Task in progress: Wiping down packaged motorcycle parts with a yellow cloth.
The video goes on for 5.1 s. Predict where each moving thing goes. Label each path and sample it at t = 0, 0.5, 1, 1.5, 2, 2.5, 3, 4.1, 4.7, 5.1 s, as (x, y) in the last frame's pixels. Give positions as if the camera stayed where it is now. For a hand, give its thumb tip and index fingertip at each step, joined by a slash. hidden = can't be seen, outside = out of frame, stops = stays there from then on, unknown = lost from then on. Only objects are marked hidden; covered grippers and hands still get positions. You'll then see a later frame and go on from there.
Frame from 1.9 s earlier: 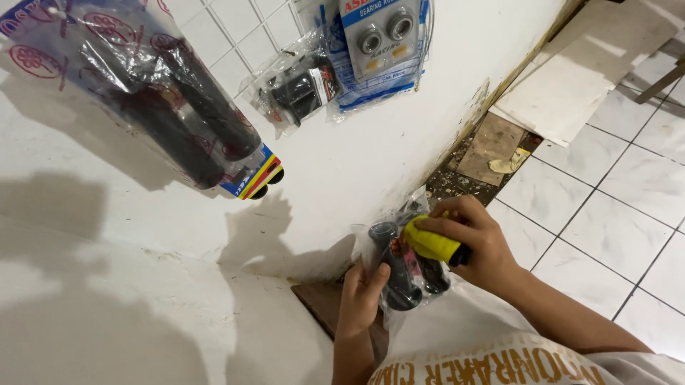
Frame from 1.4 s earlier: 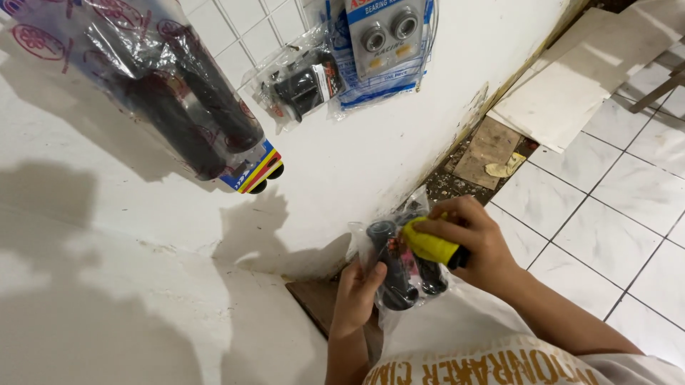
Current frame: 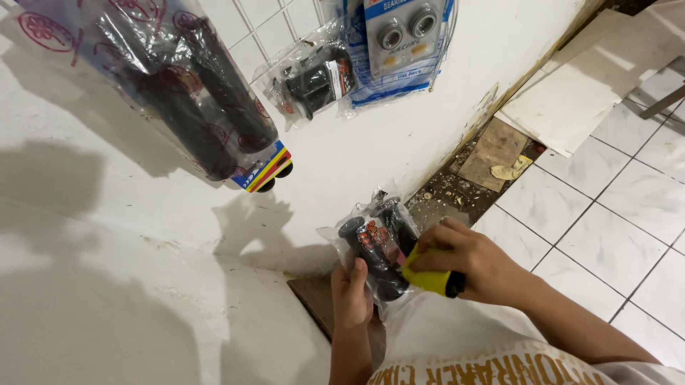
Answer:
clear bag of black handlebar grips: (381, 248) (375, 246) (372, 250) (370, 252) (375, 244) (383, 254) (390, 249) (390, 249) (390, 248) (406, 262)
yellow cloth with black trim: (430, 276) (432, 274) (434, 272) (430, 264) (414, 270) (420, 275) (429, 278) (428, 274) (427, 269) (431, 246)
left hand: (360, 261)/(370, 249) (352, 261)/(359, 244) (344, 265)/(353, 249) (341, 265)/(354, 245) (358, 258)/(365, 245) (365, 262)/(377, 246) (372, 260)/(382, 248) (371, 261)/(381, 247) (373, 263)/(381, 261) (387, 270)/(392, 265)
right hand: (430, 286)/(411, 266) (433, 283)/(412, 268) (432, 284)/(415, 266) (426, 276)/(409, 253) (415, 279)/(396, 260) (425, 285)/(403, 264) (436, 287)/(412, 267) (431, 280)/(410, 257) (427, 280)/(412, 255) (416, 259)/(417, 226)

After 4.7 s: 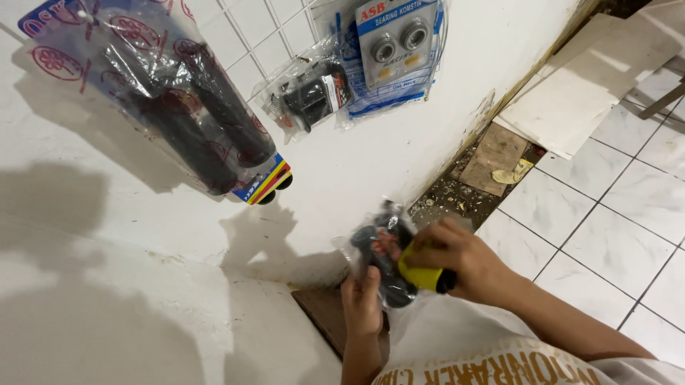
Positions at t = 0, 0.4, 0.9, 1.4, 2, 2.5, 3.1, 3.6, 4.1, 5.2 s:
clear bag of black handlebar grips: (389, 255) (405, 267) (404, 268) (406, 268) (407, 266) (384, 252) (387, 253) (380, 251) (382, 254) (395, 262)
yellow cloth with black trim: (424, 274) (427, 251) (422, 252) (425, 247) (431, 248) (430, 280) (429, 275) (431, 276) (428, 282) (415, 278)
left hand: (372, 270)/(380, 267) (386, 276)/(391, 272) (384, 274)/(390, 260) (385, 275)/(393, 267) (388, 275)/(395, 272) (365, 267)/(373, 254) (369, 266)/(378, 259) (360, 264)/(367, 251) (360, 269)/(365, 257) (378, 271)/(388, 259)
right hand: (425, 285)/(408, 261) (412, 264)/(412, 231) (415, 264)/(406, 234) (417, 254)/(411, 226) (423, 256)/(417, 230) (436, 289)/(411, 271) (429, 285)/(411, 267) (434, 285)/(414, 267) (438, 292)/(412, 274) (416, 288)/(401, 260)

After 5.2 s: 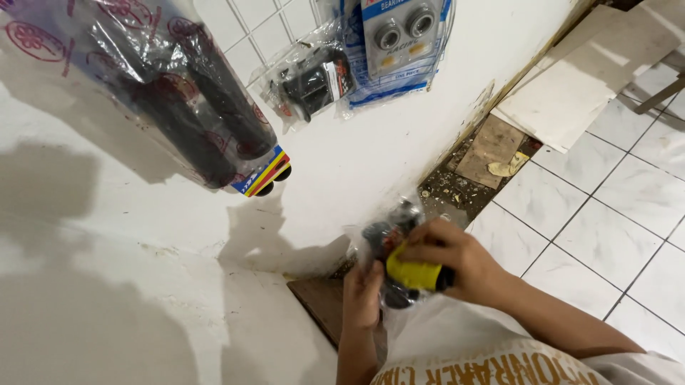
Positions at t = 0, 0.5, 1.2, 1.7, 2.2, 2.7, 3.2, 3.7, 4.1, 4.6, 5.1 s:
clear bag of black handlebar grips: (394, 255) (395, 251) (409, 257) (400, 260) (394, 260) (399, 257) (398, 253) (385, 255) (387, 256) (382, 236) (388, 242)
yellow cloth with black trim: (416, 272) (418, 272) (420, 247) (415, 250) (409, 253) (426, 244) (439, 237) (493, 265) (464, 275) (427, 308) (450, 223)
left hand: (377, 263)/(387, 252) (381, 260)/(391, 256) (387, 265)/(395, 247) (380, 269)/(387, 267) (375, 268)/(383, 259) (380, 269)/(386, 257) (371, 265)/(382, 254) (341, 259)/(365, 234) (353, 260)/(363, 243) (367, 276)/(373, 242) (376, 267)/(380, 252)
right hand: (417, 282)/(403, 254) (422, 279)/(403, 257) (410, 263)/(408, 231) (407, 262)/(402, 231) (404, 271)/(396, 236) (421, 252)/(414, 225) (445, 246)/(427, 218) (483, 242)/(437, 220) (450, 268)/(425, 252) (435, 313)/(395, 296) (438, 239)/(435, 213)

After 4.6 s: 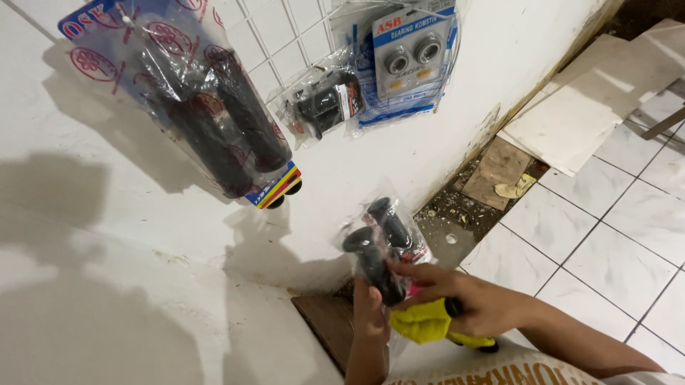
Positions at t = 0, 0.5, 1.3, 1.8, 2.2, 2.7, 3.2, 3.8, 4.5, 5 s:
clear bag of black handlebar grips: (386, 250) (392, 258) (381, 261) (390, 266) (399, 263) (390, 258) (398, 261) (397, 260) (404, 260) (412, 257)
yellow cloth with black trim: (430, 322) (452, 238) (423, 264) (428, 262) (430, 263) (418, 276) (425, 262) (413, 275) (422, 272) (429, 268)
left hand: (371, 290)/(378, 257) (380, 282)/(384, 268) (362, 288)/(369, 260) (377, 289)/(382, 267) (390, 288)/(388, 261) (378, 282)/(382, 258) (387, 285)/(389, 260) (372, 283)/(380, 265) (389, 282)/(394, 256) (394, 279)/(403, 258)
right hand: (438, 328)/(398, 309) (441, 253)/(437, 228) (407, 289)/(403, 260) (412, 282)/(412, 256) (411, 282)/(415, 252) (411, 292)/(402, 272) (407, 278)/(409, 253) (405, 290)/(397, 264) (415, 286)/(407, 259) (419, 277)/(416, 251)

